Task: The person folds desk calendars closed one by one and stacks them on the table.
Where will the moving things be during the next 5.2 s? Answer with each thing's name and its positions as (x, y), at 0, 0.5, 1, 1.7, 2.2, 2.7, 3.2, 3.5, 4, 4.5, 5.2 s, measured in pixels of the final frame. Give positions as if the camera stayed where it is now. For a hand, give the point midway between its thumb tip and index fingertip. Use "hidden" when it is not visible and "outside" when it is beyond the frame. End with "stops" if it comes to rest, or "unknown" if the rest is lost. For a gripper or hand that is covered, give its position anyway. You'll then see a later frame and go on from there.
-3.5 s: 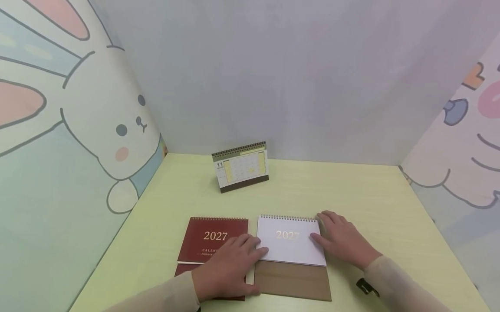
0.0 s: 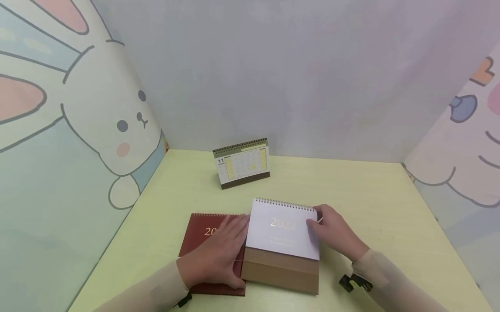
white 2027 desk calendar with tan base: (283, 244) (271, 242) (259, 244) (232, 247) (222, 247) (217, 247) stops
left hand: (250, 255) (237, 253) (227, 256) (199, 263) (190, 262) (186, 262) (183, 263) (183, 266) (184, 265) (185, 258) (185, 257)
right hand: (312, 219) (301, 215) (288, 218) (264, 222) (257, 224) (250, 228) (248, 221) (246, 222) stops

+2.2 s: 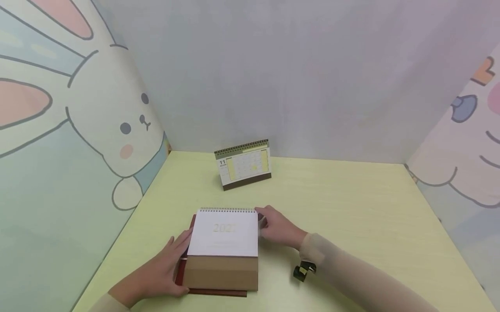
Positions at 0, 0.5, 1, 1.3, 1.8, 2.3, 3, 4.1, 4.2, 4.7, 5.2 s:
left hand: (192, 263) (188, 262) (185, 263) (185, 266) (186, 265) (187, 258) (187, 258) (185, 244) (185, 236) (196, 202) (202, 188)
right hand: (258, 225) (252, 229) (250, 222) (248, 223) (243, 224) (243, 224) (244, 223) (249, 214) (253, 210) (269, 193) (274, 185)

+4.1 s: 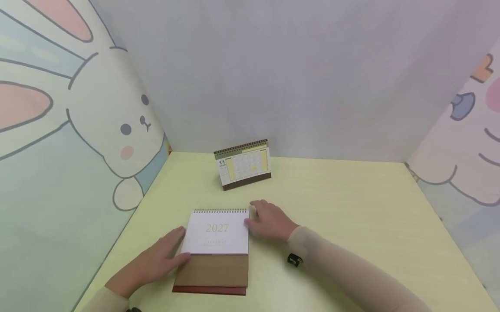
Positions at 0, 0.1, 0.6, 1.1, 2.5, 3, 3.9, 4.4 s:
left hand: (185, 244) (185, 236) (195, 202) (202, 188) (212, 158) (214, 155) stops
right hand: (248, 214) (252, 209) (268, 193) (273, 184) (265, 165) (264, 166) unknown

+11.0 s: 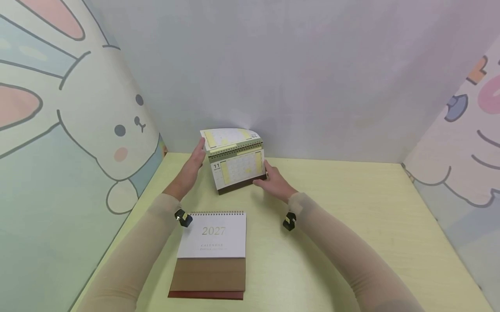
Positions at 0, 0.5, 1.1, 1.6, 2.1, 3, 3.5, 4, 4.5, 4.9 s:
left hand: (201, 142) (204, 143) (208, 148) (208, 150) stops

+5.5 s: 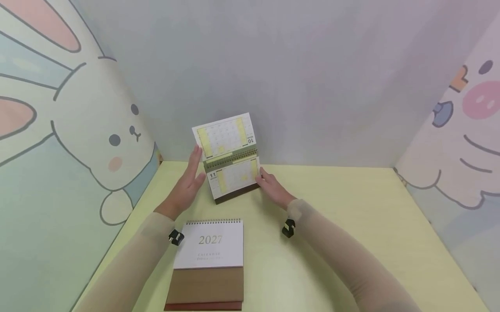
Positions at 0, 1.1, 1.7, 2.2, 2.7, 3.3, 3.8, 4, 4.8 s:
left hand: (202, 160) (203, 161) (203, 164) (203, 165) (202, 168) (202, 171) (203, 174) (204, 176) (207, 188)
right hand: (259, 171) (260, 170) (260, 169) (262, 167) (266, 164) (274, 161) stops

